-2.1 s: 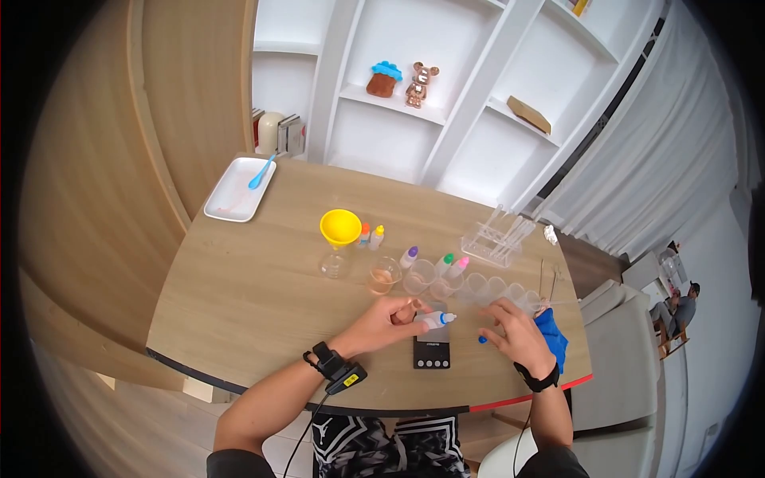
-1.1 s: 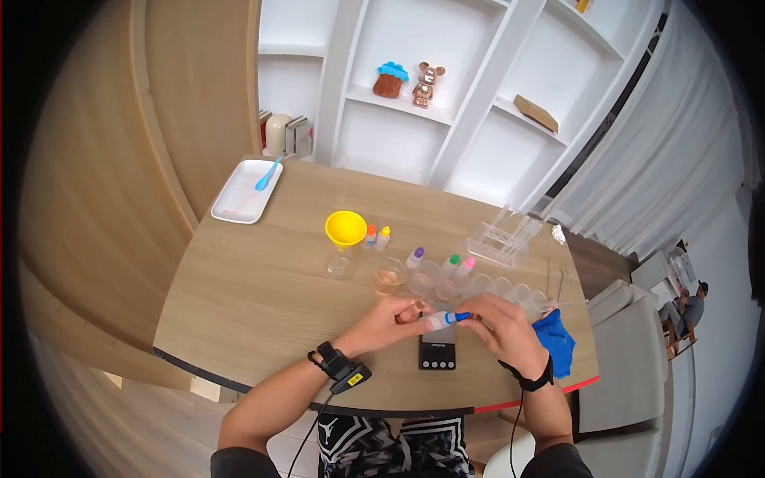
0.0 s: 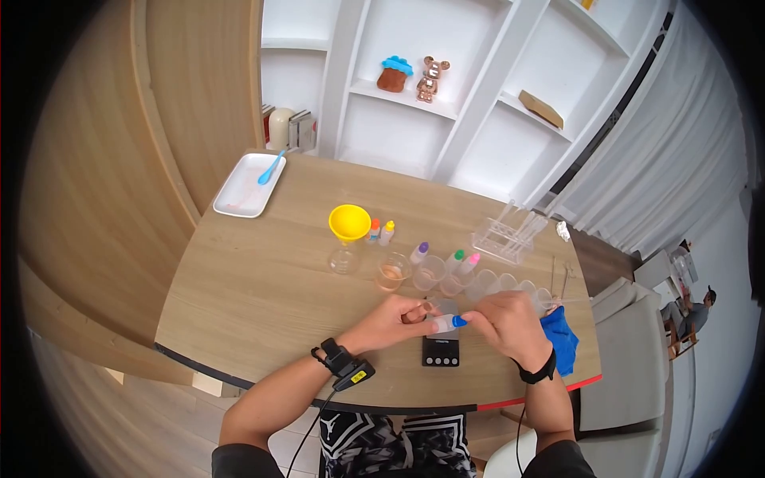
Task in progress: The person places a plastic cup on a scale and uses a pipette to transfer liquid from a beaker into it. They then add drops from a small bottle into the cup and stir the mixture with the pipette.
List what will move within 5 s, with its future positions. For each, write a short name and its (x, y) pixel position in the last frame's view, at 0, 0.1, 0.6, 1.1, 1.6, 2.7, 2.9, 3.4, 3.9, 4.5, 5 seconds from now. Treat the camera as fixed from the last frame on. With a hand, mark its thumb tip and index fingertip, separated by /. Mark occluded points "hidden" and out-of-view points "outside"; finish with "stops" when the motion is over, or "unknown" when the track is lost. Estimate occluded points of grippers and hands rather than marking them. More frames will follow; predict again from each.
small dropper bottle with blue collar: (443, 324) (443, 323) (443, 322) (443, 322) (479, 270) (442, 258) stops
blue bottle cap: (459, 321) (461, 319) (461, 319) (460, 320) (503, 266) (448, 249) stops
clear stirring rod: (564, 301) (564, 301) (564, 301) (564, 301) hidden hidden hidden (567, 302) (600, 283) (487, 282) (443, 294)
left hand: (437, 327)/(439, 318) (436, 327)/(439, 318) (436, 326)/(439, 317) (436, 325)/(438, 317) (433, 317)/(429, 326) (421, 302)/(417, 331) (420, 300)/(414, 328) (420, 300)/(395, 331) (416, 301)/(403, 329) stops
right hand: (466, 322)/(479, 316) (465, 323)/(479, 316) (463, 327)/(478, 319) (456, 329)/(461, 316) (496, 273)/(499, 260) (466, 246)/(461, 234) (540, 240)/(541, 231) (586, 300)/(583, 299) (634, 282)/(623, 282) (519, 262)/(513, 266) (453, 302)/(458, 292)

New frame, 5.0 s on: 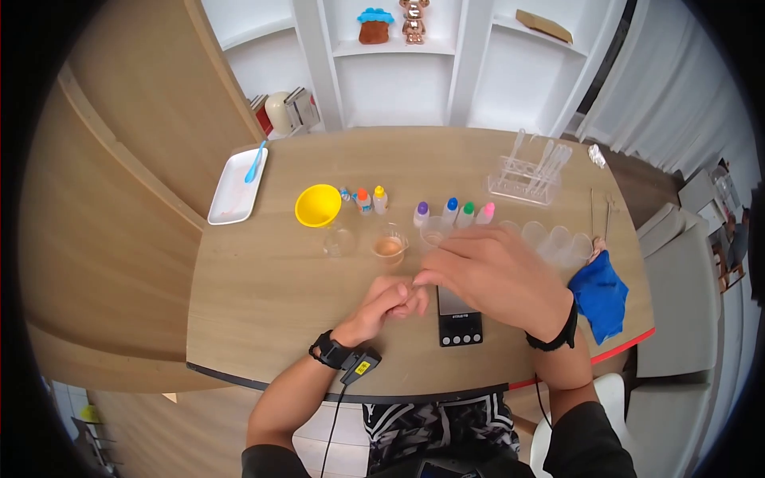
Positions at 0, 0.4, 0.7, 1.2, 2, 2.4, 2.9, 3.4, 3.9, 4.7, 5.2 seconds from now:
clear stirring rod: (417, 281) hidden hidden hidden hidden hidden hidden hidden (427, 279) (617, 248) (609, 247)
left hand: (404, 282)/(400, 312) (405, 281)/(420, 308) (406, 285)/(403, 314) (405, 287)/(414, 313) (404, 291)/(426, 307) (401, 290)/(419, 311) (401, 290)/(417, 311) (404, 291)/(420, 310) (409, 288)/(414, 310) stops
right hand: (440, 284)/(445, 270) (443, 281)/(454, 272) (436, 282)/(456, 274) (429, 280)/(458, 277) (428, 294)/(453, 286) (435, 298)/(457, 288) (433, 296)/(453, 287) (435, 295)/(452, 280) (462, 275)/(466, 260) (662, 238)/(657, 243) (637, 238)/(634, 242)

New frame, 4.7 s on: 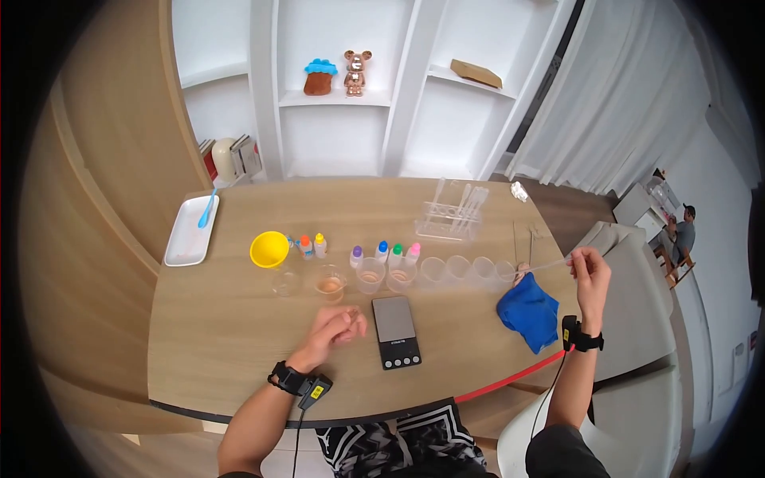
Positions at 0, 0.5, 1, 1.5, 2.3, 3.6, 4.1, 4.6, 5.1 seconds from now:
clear test tube: (354, 315) (355, 316) (356, 315) (354, 317) (355, 316) (376, 311) (377, 311) (385, 310) (396, 307)
clear plastic cup: (433, 271) (433, 271) (433, 271) (432, 271) (397, 314) stops
left hand: (349, 313)/(352, 335) (349, 313)/(356, 335) (350, 315)/(355, 336) (350, 316)/(357, 334) (352, 314)/(348, 333) (366, 322)/(362, 313) (367, 319)/(365, 307) (368, 319)/(371, 302) (371, 314)/(372, 307)
right hand: (576, 251)/(573, 256) (553, 255)/(552, 259) (563, 251)/(567, 251) (439, 291)/(433, 257) (408, 328)/(387, 294) (411, 329)/(406, 293) stops

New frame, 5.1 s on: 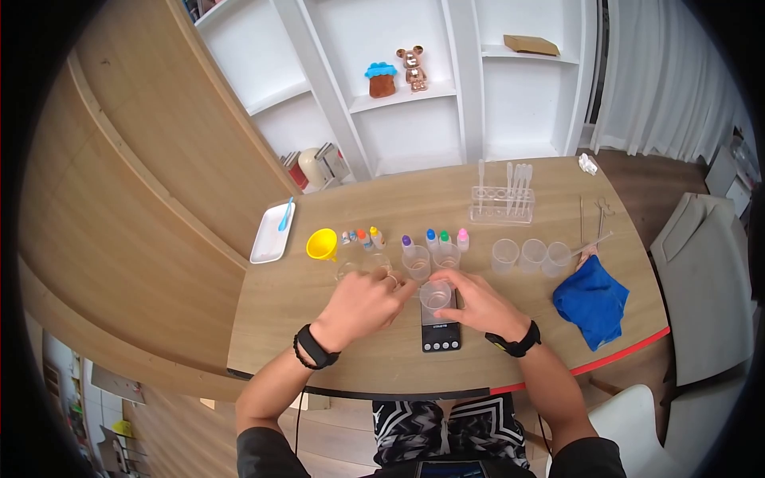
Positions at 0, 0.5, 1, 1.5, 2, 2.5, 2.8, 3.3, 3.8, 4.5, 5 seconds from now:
clear test tube: (421, 290) (422, 289) (395, 293) (379, 295) (372, 299) (369, 299) (367, 301) (359, 300) stops
left hand: (397, 297)/(396, 290) (400, 296)/(399, 290) (402, 302)/(400, 296) (388, 303)/(377, 309) (385, 304)/(368, 310) stops
right hand: (439, 314)/(436, 279) (440, 314)/(435, 277) (438, 312)/(433, 278) (434, 315)/(429, 278) (449, 302)/(447, 290) (433, 349)/(422, 343) (435, 350)/(424, 344) (454, 317)/(471, 322) (445, 345)/(440, 345) (451, 333)/(475, 336) (450, 340)/(470, 341)

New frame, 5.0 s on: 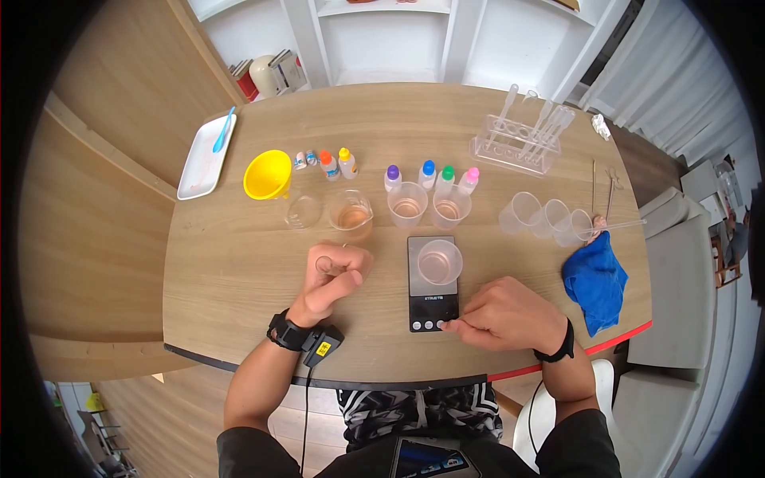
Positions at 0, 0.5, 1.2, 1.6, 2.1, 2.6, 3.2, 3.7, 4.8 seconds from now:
clear test tube: (325, 265) (323, 266) (326, 266) (325, 266) (325, 266) (326, 267) (331, 263) (337, 266) (343, 271)
clear plastic cup: (439, 263) (439, 263) (439, 263) (439, 263) (439, 263) (439, 263) (439, 263) (437, 265) (496, 207)
right hand: (457, 328)/(479, 328) (464, 317)/(493, 317) (463, 320)/(487, 319) (465, 317)/(495, 316) (467, 311)/(495, 313) (468, 311)/(495, 313) (481, 290)/(512, 290) (443, 293)/(438, 271) (494, 231)/(494, 203)

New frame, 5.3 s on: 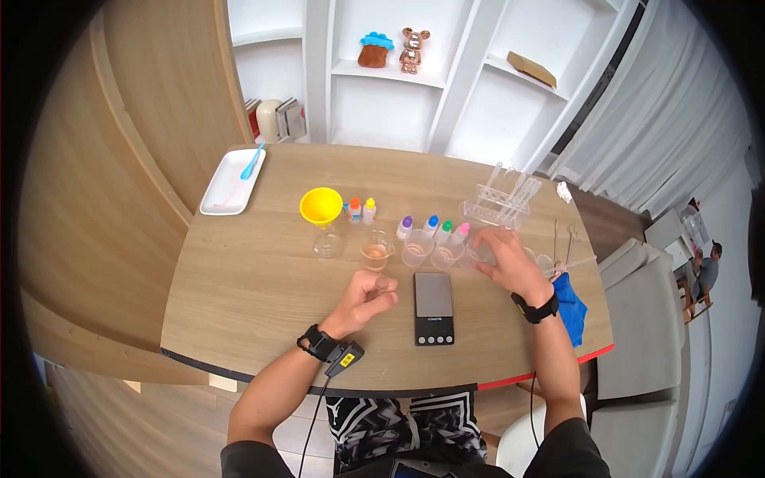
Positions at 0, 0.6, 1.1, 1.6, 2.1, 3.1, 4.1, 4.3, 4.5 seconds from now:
clear test tube: (381, 284) (402, 302) (485, 275) (496, 281) (491, 281) (483, 287) (476, 290) stops
clear beaker of orange liquid: (377, 249) (377, 249) (377, 249) (377, 249) (375, 253) (453, 271) stops
left hand: (395, 299)/(368, 299) (408, 318)/(412, 313) (391, 298)/(402, 275) (378, 269)/(370, 219) (386, 268)/(377, 233) (457, 294)/(464, 247) (458, 295)/(475, 246) stops
right hand: (479, 266)/(480, 246) (406, 317)/(394, 291) (511, 262)/(496, 259) (492, 280)/(494, 269) (483, 285)/(485, 277) (473, 301)/(476, 291) stops

